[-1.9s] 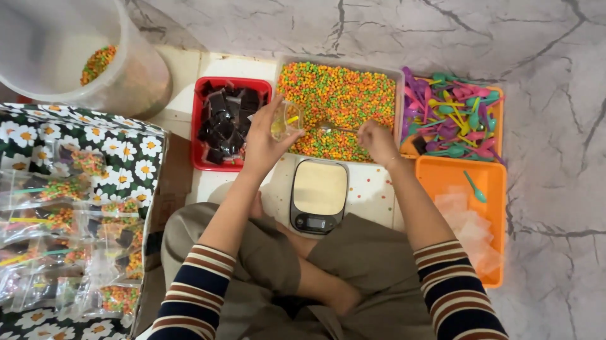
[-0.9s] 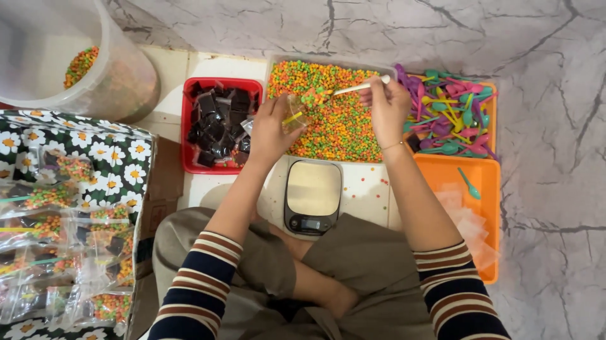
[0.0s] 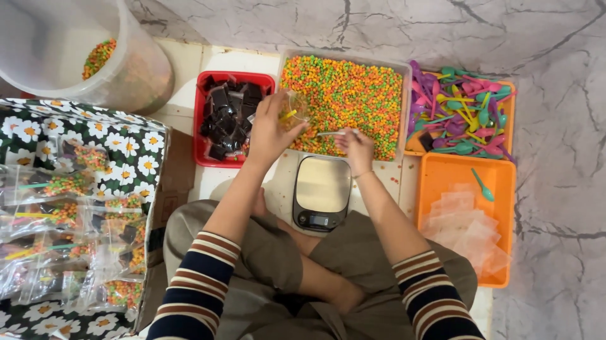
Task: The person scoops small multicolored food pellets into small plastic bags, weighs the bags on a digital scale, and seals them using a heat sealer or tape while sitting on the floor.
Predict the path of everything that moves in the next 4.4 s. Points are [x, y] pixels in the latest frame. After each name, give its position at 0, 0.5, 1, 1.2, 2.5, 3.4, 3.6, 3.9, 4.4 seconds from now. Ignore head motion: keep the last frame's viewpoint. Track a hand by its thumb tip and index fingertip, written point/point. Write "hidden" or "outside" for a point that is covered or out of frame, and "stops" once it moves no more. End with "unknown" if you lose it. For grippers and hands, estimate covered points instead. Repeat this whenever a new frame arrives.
metal spoon: [327, 134] [355, 89] [358, 108] [334, 122] [376, 157] [366, 141] [365, 140] [363, 137] [350, 124]
clear bag with yellow spoon: [292, 111] [302, 110] [294, 112] [294, 113] [329, 148] [340, 169] [331, 150] [299, 127] [288, 111]
left hand: [306, 128]/[287, 90] [318, 128]/[298, 91] [311, 116]/[294, 97] [311, 121]/[290, 97] [347, 158]/[326, 120] [364, 181]/[343, 122] [345, 156]/[328, 113] [319, 140]/[297, 103] [308, 120]/[283, 89]
right hand: [348, 129]/[343, 130] [388, 79]/[375, 85] [370, 109]/[364, 111] [352, 120]/[347, 122] [398, 135]/[420, 126] [354, 143]/[349, 144] [359, 129]/[355, 126] [374, 141]/[376, 142] [355, 126]/[358, 126]

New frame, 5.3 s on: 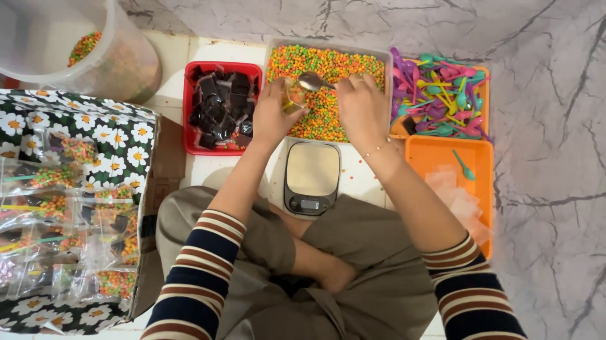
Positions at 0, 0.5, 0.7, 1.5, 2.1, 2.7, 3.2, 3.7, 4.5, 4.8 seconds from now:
metal spoon: [328, 85] [346, 123] [342, 117] stops
clear bag with yellow spoon: [293, 97] [299, 137] [314, 173] [322, 149] [323, 153] [323, 153] [323, 153] [322, 159] [223, 139] [156, 163]
left hand: [306, 115]/[284, 82] [321, 142]/[297, 113] [333, 164]/[308, 130] [218, 197]/[197, 183] [211, 195]/[201, 186] [217, 192]/[211, 187] [321, 200]/[326, 153] [323, 175]/[342, 156] [242, 157]/[212, 123] [183, 173]/[134, 150]
right hand: [335, 88]/[342, 94] [360, 122]/[360, 109] [311, 172]/[314, 144] [341, 159]/[347, 151] [453, 218]/[449, 213] [444, 225]/[434, 220] [442, 235]/[432, 229] [439, 230]/[427, 224] [283, 133]/[276, 130] [267, 129]/[270, 124]

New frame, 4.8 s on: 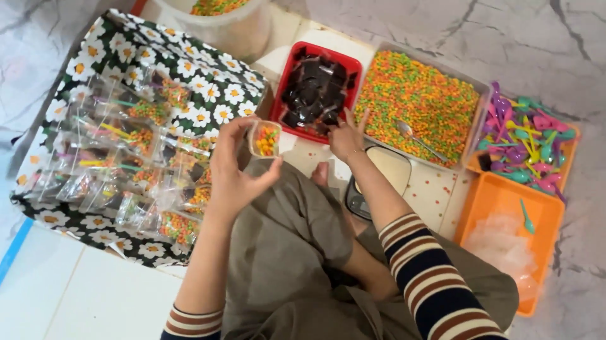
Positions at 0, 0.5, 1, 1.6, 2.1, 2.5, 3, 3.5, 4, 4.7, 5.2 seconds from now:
clear bag with yellow spoon: [265, 140] [298, 161] [352, 221] [370, 262] [377, 295] [384, 309] [392, 320] [399, 328] [396, 326] [385, 314] [378, 310]
dark chocolate packet: [330, 119] [361, 130] [367, 222] [388, 270] [392, 297] [396, 315] [405, 328] outside outside [398, 333] [387, 324]
left hand: [284, 156]/[252, 121] [313, 176]/[290, 142] [359, 231]/[350, 204] [380, 273]/[379, 248] [374, 287]/[384, 283] [390, 305]/[396, 298] [414, 335]/[415, 313] [418, 339]/[417, 328] outside [411, 339]/[411, 321] [389, 321]/[402, 319]
right hand: [329, 131]/[331, 128] [355, 154]/[363, 139] [356, 249]/[360, 234] [384, 287]/[382, 282] [399, 320]/[403, 306] outside/[410, 333] outside outside/[424, 339] outside [408, 330]/[408, 323] [415, 322]/[415, 316]

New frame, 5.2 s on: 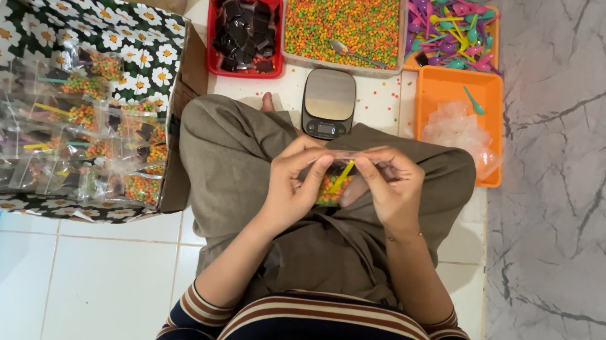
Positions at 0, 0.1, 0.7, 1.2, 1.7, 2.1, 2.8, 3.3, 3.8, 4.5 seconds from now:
clear bag with yellow spoon: [336, 178] [334, 179] [287, 171] [129, 108] [118, 92] [127, 84] stops
dark chocolate packet: [336, 169] [334, 168] [190, 130] [94, 104] hidden hidden hidden hidden hidden hidden
small clear plastic bag: hidden hidden hidden hidden hidden hidden hidden [452, 132] [501, 107] [463, 131]
left hand: [332, 158]/[344, 155] [328, 155]/[338, 152] [264, 157]/[261, 150] [75, 99]/[80, 100] [97, 93]/[86, 95] [144, 48]/[128, 33] [305, 123]/[305, 107] [302, 122]/[302, 112] [311, 122]/[315, 114] [488, 148]/[469, 115]
right hand: [362, 164]/[362, 161] [357, 162]/[360, 161] [298, 147]/[302, 145] [265, 150]/[261, 119] [360, 151]/[360, 140] [359, 145]/[358, 134] [492, 147]/[497, 142] [449, 124]/[442, 120] [522, 117]/[523, 117] [470, 145]/[478, 137]

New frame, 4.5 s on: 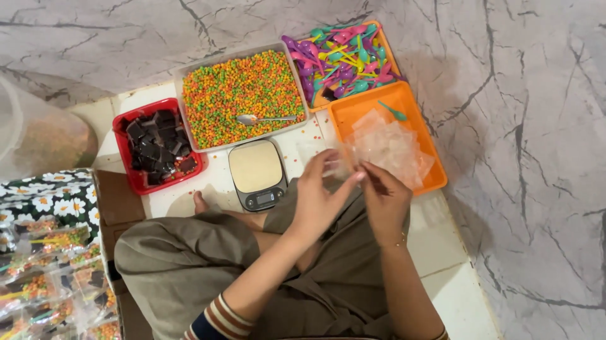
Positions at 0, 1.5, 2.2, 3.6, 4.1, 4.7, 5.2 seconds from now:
small clear plastic bag: [341, 164] [336, 181] [331, 163] [325, 145] [332, 166] [318, 178] [257, 158]
small purple plastic spoon: hidden hidden hidden [333, 137] [345, 156] [321, 172] hidden
left hand: [364, 176]/[337, 150] [329, 185]/[324, 183] [338, 183]/[341, 133] [340, 155]/[326, 116] [343, 178]/[338, 139] [326, 188]/[323, 156] [279, 166]/[261, 138]
right hand: [357, 172]/[360, 162] [346, 184]/[345, 177] [344, 167]/[345, 159] [335, 138]/[336, 133] [338, 163]/[341, 156] [331, 177]/[327, 174] [299, 124]/[297, 125]

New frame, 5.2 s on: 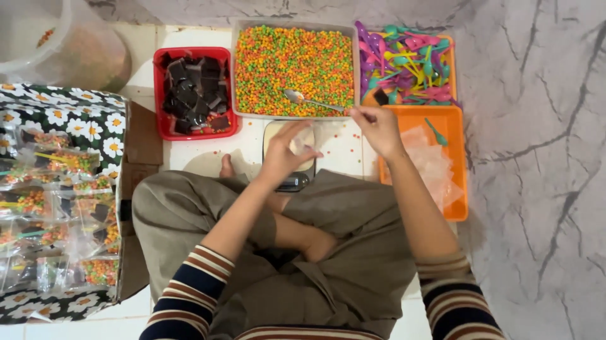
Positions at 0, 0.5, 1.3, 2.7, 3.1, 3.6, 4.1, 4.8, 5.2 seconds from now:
metal spoon: [312, 102] [313, 110] [305, 68] [309, 27] [297, 89] [313, 42] [320, 44] [314, 53] [301, 48]
small clear plastic bag: [302, 143] [264, 87] [245, 72] [258, 69] [253, 72] [265, 79] [269, 73] [265, 78] [267, 80]
small purple plastic spoon: hidden hidden [244, 80] hidden [248, 82] [259, 87] stops
left hand: [322, 158]/[314, 123] [283, 103]/[265, 72] [267, 87]/[239, 52] [269, 80]/[253, 60] [273, 86]/[249, 57] [282, 96]/[258, 62] [283, 82]/[267, 62] [283, 94]/[257, 61] [285, 96]/[259, 62]
right hand: [350, 117]/[348, 116] [331, 112]/[335, 114] [314, 60]/[314, 64] [320, 25]/[314, 27] [311, 80]/[307, 85] [334, 28]/[326, 36] [325, 40]/[324, 53] [339, 45]/[333, 51] [312, 41]/[307, 55]

